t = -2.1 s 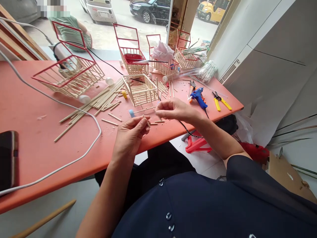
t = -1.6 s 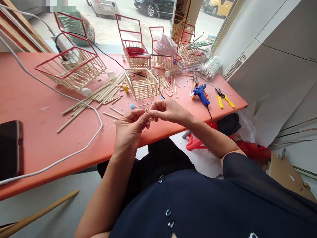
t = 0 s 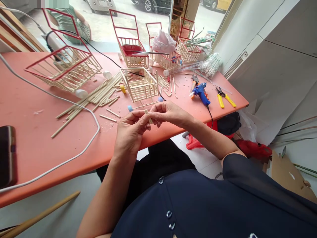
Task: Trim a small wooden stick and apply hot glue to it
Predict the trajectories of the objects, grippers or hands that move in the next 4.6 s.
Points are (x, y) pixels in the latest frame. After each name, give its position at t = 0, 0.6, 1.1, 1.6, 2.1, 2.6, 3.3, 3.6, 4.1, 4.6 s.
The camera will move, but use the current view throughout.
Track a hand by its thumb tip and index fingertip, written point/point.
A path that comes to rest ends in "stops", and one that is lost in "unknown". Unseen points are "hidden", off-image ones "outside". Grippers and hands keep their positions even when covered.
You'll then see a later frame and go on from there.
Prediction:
short wooden stick pieces: (149, 116) (152, 116) (132, 110) (135, 115) (134, 116) (134, 117) (135, 116) (138, 114) (156, 118) (149, 116)
left hand: (153, 114)/(146, 114) (157, 114)/(149, 114) (139, 111)/(131, 113) (140, 116)/(136, 116) (138, 118)/(135, 118) (139, 118)/(135, 117) (138, 118)/(135, 117) (141, 116)/(139, 115) (153, 118)/(156, 119) (157, 116)/(140, 118)
right hand: (143, 117)/(152, 120) (148, 123)/(155, 122) (176, 104)/(175, 106) (163, 113)/(163, 118) (165, 112)/(163, 117) (164, 114)/(161, 118) (167, 115)/(165, 116) (167, 114)/(165, 115) (158, 114)/(158, 115) (147, 115)/(151, 120)

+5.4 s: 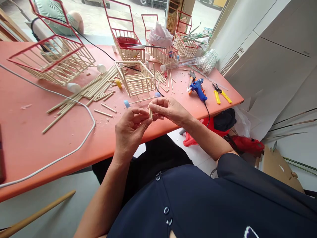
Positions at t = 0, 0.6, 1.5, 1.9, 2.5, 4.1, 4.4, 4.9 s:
short wooden stick pieces: (151, 114) (152, 116) (153, 112) (155, 110) (134, 111) (153, 112) stops
thin wooden stick: hidden hidden hidden hidden (153, 113) (180, 97) stops
left hand: (156, 119)/(146, 115) (152, 115)/(148, 116) (161, 115)/(150, 116) (163, 115)/(152, 115) (141, 116)/(134, 115) (157, 117)/(154, 116) (158, 115)/(150, 112) (159, 112)/(154, 112)
right hand: (146, 105)/(151, 114) (144, 111)/(151, 113) (145, 113)/(151, 113) (150, 111)/(154, 112) (153, 111)/(153, 113) (147, 105)/(152, 108) (146, 107)/(152, 111) (183, 82)/(179, 88)

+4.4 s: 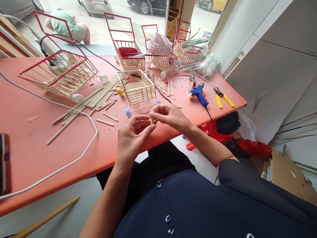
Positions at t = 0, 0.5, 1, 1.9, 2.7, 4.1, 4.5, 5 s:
yellow-handled wire cutters: (221, 97) (221, 97) (218, 95) (225, 95) (172, 150) (174, 102) (178, 103) (180, 105)
short wooden stick pieces: (152, 120) (153, 118) (151, 117) (148, 116) (145, 122) (132, 98) stops
left hand: (157, 124)/(150, 120) (158, 121)/(154, 120) (156, 120)/(152, 119) (153, 119)/(150, 118) (149, 124)/(149, 120) (137, 98)/(133, 98) stops
right hand: (145, 117)/(152, 119) (182, 90)/(179, 95) (215, 105)/(218, 99) (225, 100)/(225, 94) (171, 152)/(160, 166) (163, 105)/(158, 108) (165, 110)/(158, 112) (168, 111)/(160, 114)

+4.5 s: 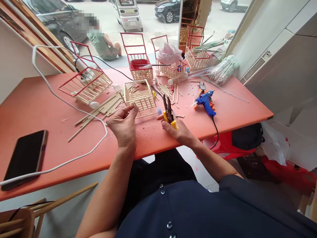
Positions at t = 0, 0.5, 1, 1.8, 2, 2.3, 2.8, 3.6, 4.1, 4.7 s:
yellow-handled wire cutters: (169, 116) (170, 119) (171, 116) (162, 132) (159, 133) (157, 133) (156, 133) (159, 134) (165, 135) (167, 136)
short wooden stick pieces: (135, 105) (135, 106) (138, 109) (146, 127) (143, 129) (142, 130) (142, 131) (142, 134) (150, 134) (151, 134)
left hand: (137, 105)/(134, 106) (137, 106)/(134, 107) (140, 109)/(138, 110) (148, 132)/(148, 127) (145, 133)/(146, 128) (143, 133)/(145, 129) (143, 133)/(145, 133) (146, 136)/(147, 134) (152, 136)/(154, 133) (154, 136)/(156, 135)
right hand: (158, 121)/(157, 121) (158, 124)/(157, 124) (162, 122)/(159, 126) (154, 140)/(168, 142) (152, 142)/(165, 142) (151, 142)/(164, 141) (152, 145)/(167, 137) (154, 144)/(167, 134) (158, 145)/(172, 142) (160, 144)/(175, 142)

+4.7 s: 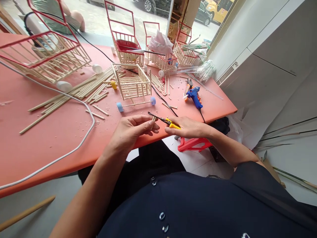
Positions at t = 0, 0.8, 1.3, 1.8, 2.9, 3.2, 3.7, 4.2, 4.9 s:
yellow-handled wire cutters: (167, 122) (170, 122) (170, 121) (161, 114) (174, 107) (169, 109) (160, 115) (166, 116) (173, 113)
short wooden stick pieces: (154, 120) (156, 120) (157, 119) (153, 111) (149, 113) (154, 113) (147, 110) (154, 111) (163, 104)
left hand: (160, 120)/(156, 122) (162, 122)/(160, 122) (164, 121)/(160, 120) (159, 114)/(153, 111) (148, 114)/(147, 118) (154, 110)/(153, 106) (150, 111)/(154, 111) (156, 113)/(159, 115) (168, 104)/(162, 112)
right hand: (161, 130)/(171, 130) (164, 133)/(175, 128) (166, 128)/(175, 127) (156, 119)/(163, 119) (164, 111)/(176, 117) (163, 116)/(172, 116) (158, 122)/(163, 115) (163, 123)/(172, 121) (165, 115)/(169, 123)

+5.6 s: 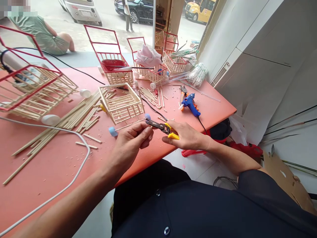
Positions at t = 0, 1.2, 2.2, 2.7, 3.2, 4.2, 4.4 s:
blue hot glue gun: (190, 104) (190, 104) (190, 104) (190, 104) (190, 104) (210, 92) (190, 112)
yellow-handled wire cutters: (166, 129) (167, 131) (168, 134) (218, 100) (226, 108) stops
left hand: (159, 127)/(156, 132) (158, 125)/(155, 131) (160, 131)/(157, 137) (162, 132)/(156, 137) (157, 132)/(154, 137) (156, 126)/(152, 129) (153, 125)/(151, 127)
right hand: (159, 140)/(166, 134) (159, 141)/(169, 137) (163, 143)/(172, 136) (207, 104)/(214, 103) (260, 79)/(245, 77) (200, 97)/(197, 104) (189, 117)/(182, 126)

